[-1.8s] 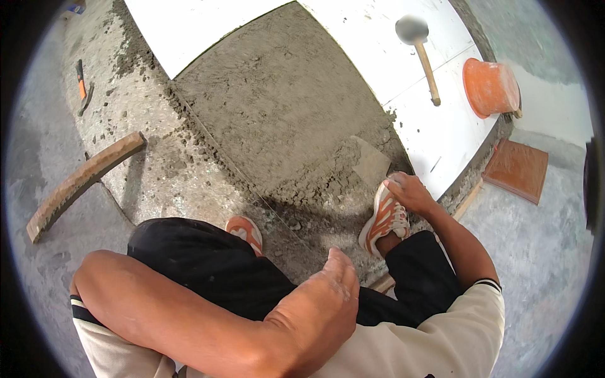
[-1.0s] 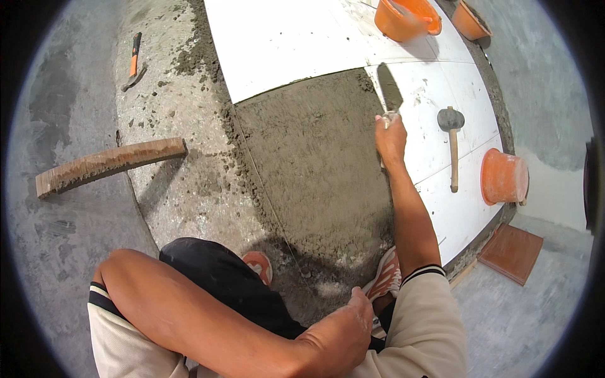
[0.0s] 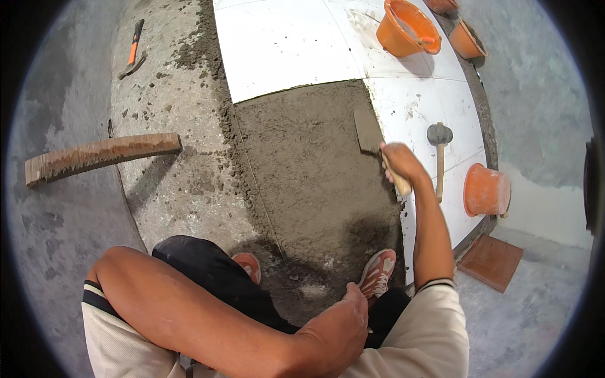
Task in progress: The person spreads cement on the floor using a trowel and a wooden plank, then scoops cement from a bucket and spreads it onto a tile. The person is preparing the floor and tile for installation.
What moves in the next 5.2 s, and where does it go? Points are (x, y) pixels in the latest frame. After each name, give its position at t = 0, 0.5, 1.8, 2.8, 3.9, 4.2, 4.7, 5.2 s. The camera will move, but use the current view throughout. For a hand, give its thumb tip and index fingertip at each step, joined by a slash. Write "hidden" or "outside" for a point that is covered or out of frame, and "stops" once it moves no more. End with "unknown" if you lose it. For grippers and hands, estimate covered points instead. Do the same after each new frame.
steel trowel with wooden handle: (373, 142) (361, 120) (375, 107) (359, 121) (371, 115) (388, 181) (394, 234) (392, 188)
left hand: (344, 341)/(352, 313) (344, 333)/(347, 310) (344, 330)/(347, 302) (338, 325)/(338, 302) (339, 331)/(344, 303) (338, 340)/(348, 313) (344, 355)/(353, 327) (343, 354)/(355, 327)
right hand: (381, 143)/(383, 158) (374, 121)/(372, 133) (384, 105)/(394, 120) (367, 122)/(364, 134) (381, 116)/(383, 132) (401, 184)/(401, 196) (406, 243)/(399, 253) (399, 196)/(401, 198)

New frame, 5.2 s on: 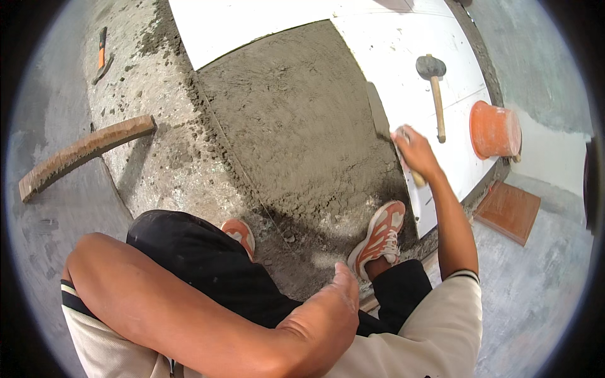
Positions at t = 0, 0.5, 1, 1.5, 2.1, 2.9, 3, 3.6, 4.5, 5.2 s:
steel trowel with wooden handle: (384, 128) (369, 85) (400, 174) (376, 193) (354, 194) (402, 196) (399, 195) (357, 210) (303, 176) (289, 133)
right hand: (392, 134)/(397, 139) (380, 86)/(390, 97) (414, 179)/(416, 189) (391, 200)/(395, 201) (363, 210)/(366, 207) (409, 214)/(416, 216) (406, 213)/(413, 215) (366, 224)/(370, 221) (328, 172)/(333, 160) (311, 131)/(324, 120)

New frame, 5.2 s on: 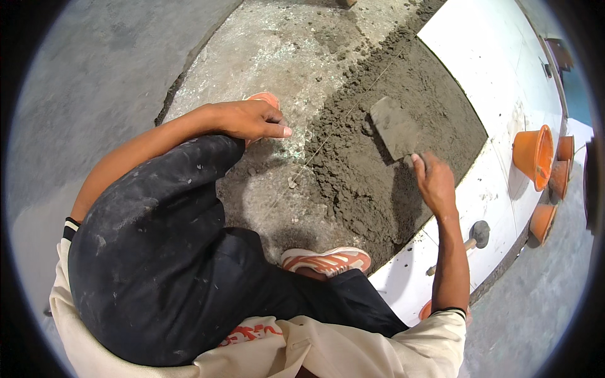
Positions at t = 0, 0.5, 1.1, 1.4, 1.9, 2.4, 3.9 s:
steel trowel with wooden handle: (400, 140) (396, 133) (354, 180) (396, 216) (381, 240) (352, 185) (340, 205)
right hand: (413, 160)/(422, 167) (412, 150)/(421, 153) (377, 192)/(385, 193) (410, 236)/(418, 238) (387, 257)/(395, 260) (353, 211)/(358, 207) (347, 224)/(356, 227)

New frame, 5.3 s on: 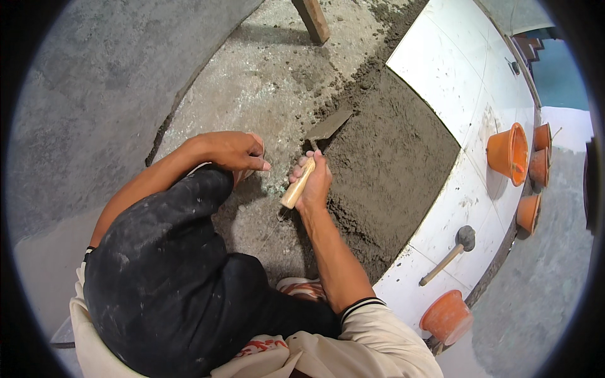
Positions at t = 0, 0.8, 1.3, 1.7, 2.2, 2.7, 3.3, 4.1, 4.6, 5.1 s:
steel trowel with wooden handle: (320, 135) (303, 167) (301, 175) (325, 180) (383, 117) (336, 198) (354, 195) (398, 82) (396, 57) (383, 89)
right hand: (319, 152)/(309, 154) (306, 183)/(296, 188) (303, 195)/(293, 200) (338, 205)/(346, 202) (404, 128)/(411, 130) (353, 212)/(361, 210) (373, 207)/(379, 208) (425, 100)/(423, 92) (422, 74)/(421, 73) (406, 107)/(407, 109)

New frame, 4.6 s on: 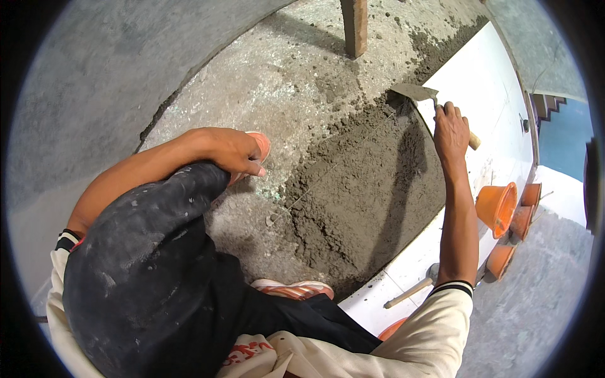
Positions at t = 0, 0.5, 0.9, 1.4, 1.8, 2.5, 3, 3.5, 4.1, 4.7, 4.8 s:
steel trowel with wooden handle: (423, 94) (402, 122) (422, 147) (411, 139) (442, 115) (423, 99) (395, 122) (366, 287) (342, 284) (376, 157) (376, 121)
left hand: (263, 175)/(245, 168) (266, 176)/(249, 167) (262, 175)/(246, 164) (263, 175)/(249, 164) (262, 175)/(248, 163) (262, 174)/(247, 165) (265, 174)/(250, 164) (273, 176)/(253, 167) (271, 175)/(251, 167) (276, 175)/(255, 165) (271, 174)/(251, 163)
right hand: (443, 118)/(442, 117) (418, 146)/(419, 147) (419, 164)/(418, 171) (421, 151)/(415, 163) (442, 139)/(446, 136) (441, 115)/(438, 114) (417, 149)/(419, 145) (369, 306)/(374, 308) (345, 298)/(348, 301) (368, 184)/(370, 181) (371, 143)/(363, 141)

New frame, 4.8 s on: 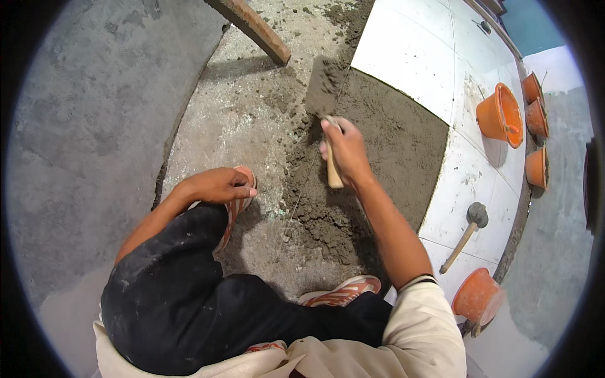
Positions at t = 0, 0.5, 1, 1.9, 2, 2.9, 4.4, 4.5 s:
steel trowel with wooden handle: (323, 104) (332, 92) (339, 94) (368, 97) (376, 96) (399, 97) (370, 188) (370, 182)
right hand: (327, 124)/(325, 127) (342, 99)/(331, 101) (350, 104)/(341, 106) (383, 104)/(390, 102) (385, 103)/(392, 102) (410, 96)/(414, 100) (387, 203)/(390, 194) (391, 198)/(393, 189)

